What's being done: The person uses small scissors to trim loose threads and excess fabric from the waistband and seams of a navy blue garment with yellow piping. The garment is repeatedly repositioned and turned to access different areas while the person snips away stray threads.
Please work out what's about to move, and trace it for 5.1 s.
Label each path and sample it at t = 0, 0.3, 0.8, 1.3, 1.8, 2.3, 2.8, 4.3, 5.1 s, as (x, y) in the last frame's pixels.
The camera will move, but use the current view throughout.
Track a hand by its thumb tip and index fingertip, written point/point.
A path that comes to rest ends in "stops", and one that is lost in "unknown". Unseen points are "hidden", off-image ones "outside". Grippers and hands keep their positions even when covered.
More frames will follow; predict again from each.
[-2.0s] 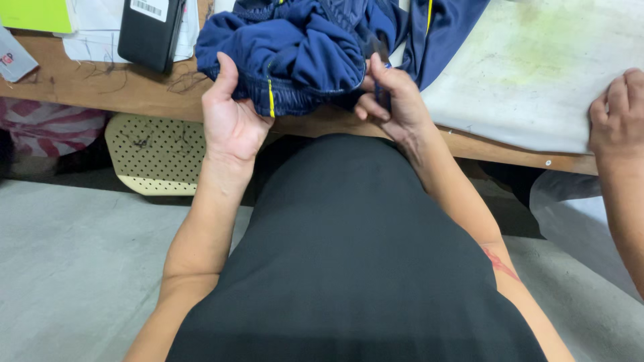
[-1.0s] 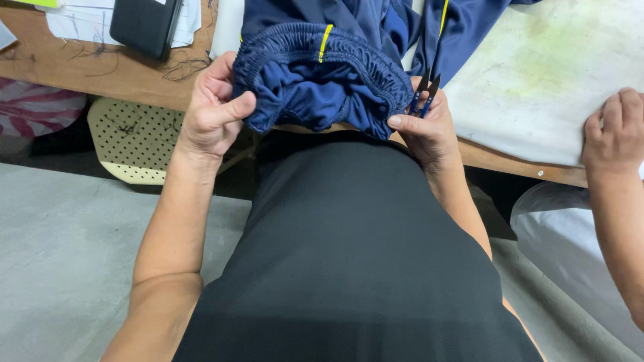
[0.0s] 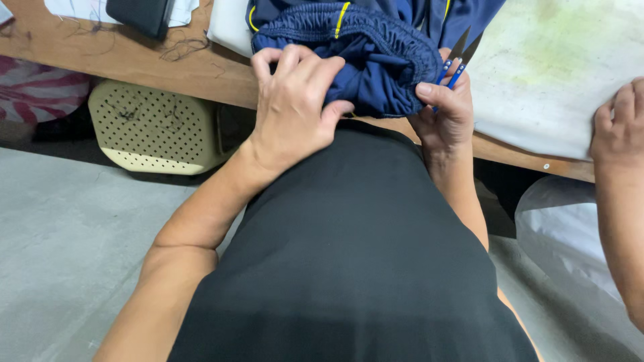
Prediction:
blue-handled thread snips: (458, 60) (471, 61) (473, 67) (517, 106) (389, 94) (382, 90) (446, 79) (517, 22) (417, 94)
navy pants with yellow piping: (357, 52) (365, 53) (365, 48) (366, 53) (368, 47) (366, 43) (356, 54) (368, 16) (368, 24)
left hand: (351, 104)/(344, 60) (336, 95)/(332, 52) (345, 75)/(335, 58) (348, 79)/(343, 64) (350, 82)/(352, 65) (355, 84)/(358, 66) (238, 21)/(253, 18) outside (323, 81)/(341, 22)
right hand: (422, 89)/(429, 69) (438, 84)/(446, 62) (449, 61)/(464, 42) (451, 118)/(459, 124) (370, 98)/(398, 89) (371, 92)/(393, 85) (429, 66)/(439, 62) (482, 23)/(493, 3) (413, 92)/(424, 71)

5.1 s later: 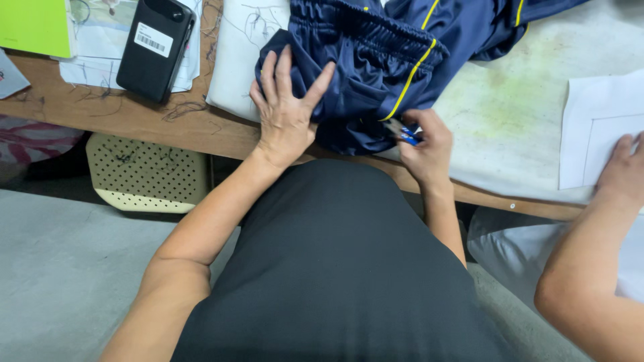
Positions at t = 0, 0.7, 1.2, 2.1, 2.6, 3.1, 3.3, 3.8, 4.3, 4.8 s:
blue-handled thread snips: (402, 132) (343, 57) (371, 84) (400, 158) (423, 127) outside (329, 228) (432, 143) (475, 107) (485, 86)
navy pants with yellow piping: (357, 68) (346, 79) (349, 77) (359, 88) (382, 85) (180, 144) (200, 63) (242, 57) outside outside
navy pants with yellow piping: (523, 15) (523, 15) (523, 15) (523, 15) (523, 15) (523, 15) (523, 15) (523, 15) (523, 15) outside
left hand: (315, 117)/(333, 69) (333, 119)/(340, 109) (331, 67)/(336, 44) (304, 136)/(334, 124) (368, 112)/(369, 53) (277, 64)/outside (256, 61)/outside (220, 11)/outside outside outside
right hand: (399, 130)/(408, 112) (355, 61)/(338, 35) (362, 81)/(361, 68) (400, 157)/(379, 134) (408, 124)/(409, 68) (317, 67)/outside (312, 237)/(284, 187) (383, 184)/(381, 149) (474, 99)/(480, 81) (476, 86)/(465, 65)

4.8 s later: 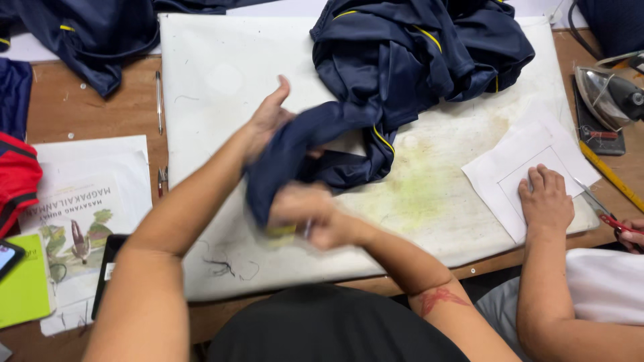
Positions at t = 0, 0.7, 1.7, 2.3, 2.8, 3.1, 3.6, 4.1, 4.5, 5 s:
blue-handled thread snips: (306, 227) hidden (329, 184) (316, 188) (323, 187) (324, 186) (300, 226) (304, 198) (299, 183) (287, 207)
navy pants with yellow piping: (327, 126) (288, 130) (233, 197) (216, 223) (203, 228) (215, 223) (191, 201) (190, 207) (194, 224) (186, 233)
left hand: (293, 77)/(321, 121) (242, 273)/(241, 235) (217, 240)/(223, 230) (296, 186)/(289, 174) (262, 206)/(254, 195) (235, 215)/(233, 197) (262, 210)/(268, 208) (254, 212)/(251, 208) (251, 215)/(252, 206) (247, 209)/(249, 214)
right hand: (302, 228)/(283, 221) (320, 117)/(290, 93) (317, 183)/(323, 172) (295, 190)/(298, 181) (299, 191)/(301, 195) (307, 195)/(306, 202) (268, 212)/(265, 201) (269, 201)/(266, 196) (273, 192)/(276, 189) (251, 206)/(259, 202)

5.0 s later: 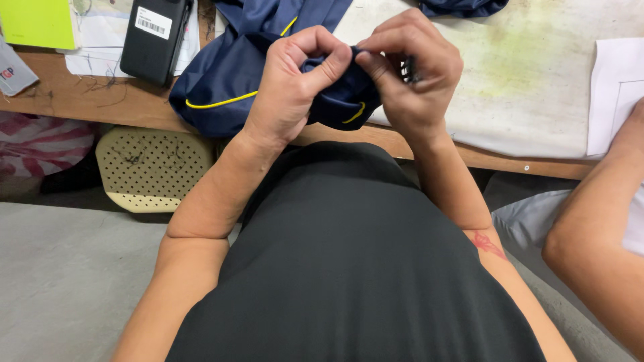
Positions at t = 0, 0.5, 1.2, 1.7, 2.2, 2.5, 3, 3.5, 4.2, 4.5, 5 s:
blue-handled thread snips: (406, 68) (424, 16) (395, 2) (382, 52) (382, 56) (381, 52) (413, 32) (412, 14) (366, 55) (364, 55) (392, 66)
navy pants with yellow piping: (257, 65) (245, 69) (237, 69) (246, 72) (244, 77) (242, 79) (240, 76) (276, 85) (234, 76) (231, 76) (285, 83)
left hand: (347, 54)/(346, 64) (333, 60)/(341, 41) (342, 24)/(337, 29) (346, 25)/(341, 28) (340, 16)/(320, 37) (343, 12)/(313, 42) (331, 4)/(330, 31) (319, 50)/(324, 37) (331, 52)/(334, 33) (332, 48)/(333, 27) (336, 57)/(340, 19)
right hand: (354, 52)/(368, 48) (362, 23)/(366, 22) (395, 20)/(393, 26) (369, 51)/(384, 57) (367, 56)/(384, 62) (366, 47)/(384, 57) (373, 38)/(382, 18) (385, 1)/(377, 19) (359, 47)/(371, 63) (357, 49)/(367, 65) (359, 62)/(383, 37)

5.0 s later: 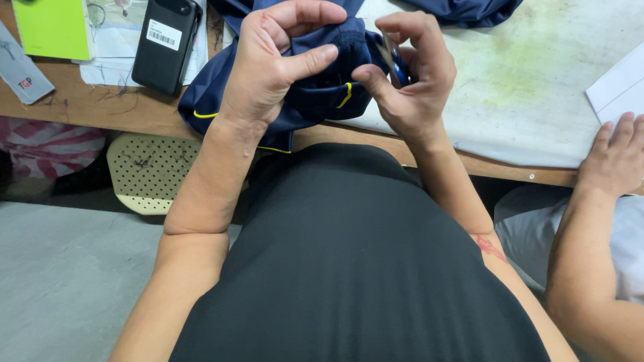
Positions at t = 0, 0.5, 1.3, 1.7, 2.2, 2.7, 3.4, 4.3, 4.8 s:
blue-handled thread snips: (394, 62) (395, 24) (372, 47) (369, 47) (369, 50) (406, 29) (384, 43) (372, 51) (430, 14)
navy pants with yellow piping: (287, 80) (256, 67) (258, 68) (258, 70) (258, 72) (262, 70) (247, 73) (249, 74) (306, 71)
left hand: (338, 54)/(341, 15) (349, 57)/(347, 45) (352, 56)/(358, 43) (356, 60)/(361, 49) (356, 64)/(363, 53) (354, 70)/(345, 33) (341, 52)/(326, 26) (343, 55)/(331, 34) (301, 67)/(294, 26)
right hand: (361, 58)/(385, 33) (371, 19)/(371, 41) (377, 45)/(383, 79) (378, 46)/(384, 77) (379, 46)/(387, 72) (383, 43)/(386, 51) (381, 44)/(384, 62) (357, 52)/(376, 64) (388, 15)/(394, 33)

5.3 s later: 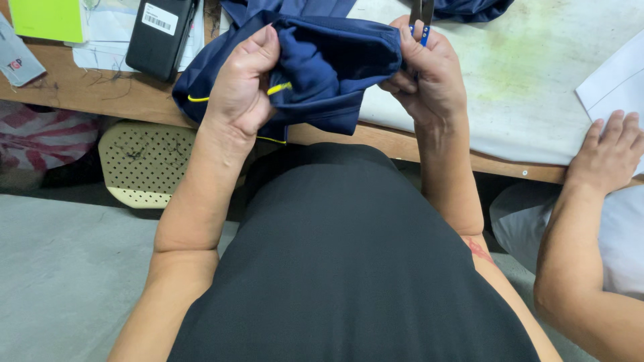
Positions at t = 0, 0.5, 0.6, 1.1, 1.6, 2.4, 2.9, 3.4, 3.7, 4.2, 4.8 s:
blue-handled thread snips: (421, 22) (418, 42) (413, 49) (395, 64) (391, 63) (443, 22) (417, 38) (423, 80) (391, 104) (365, 95) (514, 65)
navy pants with yellow piping: (292, 68) (260, 67) (260, 68) (259, 71) (295, 81) (289, 75) (288, 71) (279, 77) (271, 73) (261, 74) (317, 75)
left hand: (283, 35)/(298, 40) (365, 67)/(372, 60) (363, 68)/(373, 62) (358, 47)/(373, 48) (342, 46)/(356, 45) (325, 38)/(331, 46) (285, 53)/(280, 65) (314, 97)/(309, 58) (338, 104)/(326, 57) (325, 86)/(322, 61) (252, 125)/(192, 29)
right hand: (408, 33)/(396, 50) (393, 49)/(389, 62) (390, 48)/(391, 62) (385, 62)/(403, 68) (372, 58)/(378, 66) (414, 5)/(398, 24) (398, 49)/(387, 48) (398, 72)/(408, 57) (351, 97)/(364, 94) (358, 90)/(365, 89) (492, 51)/(499, 44)

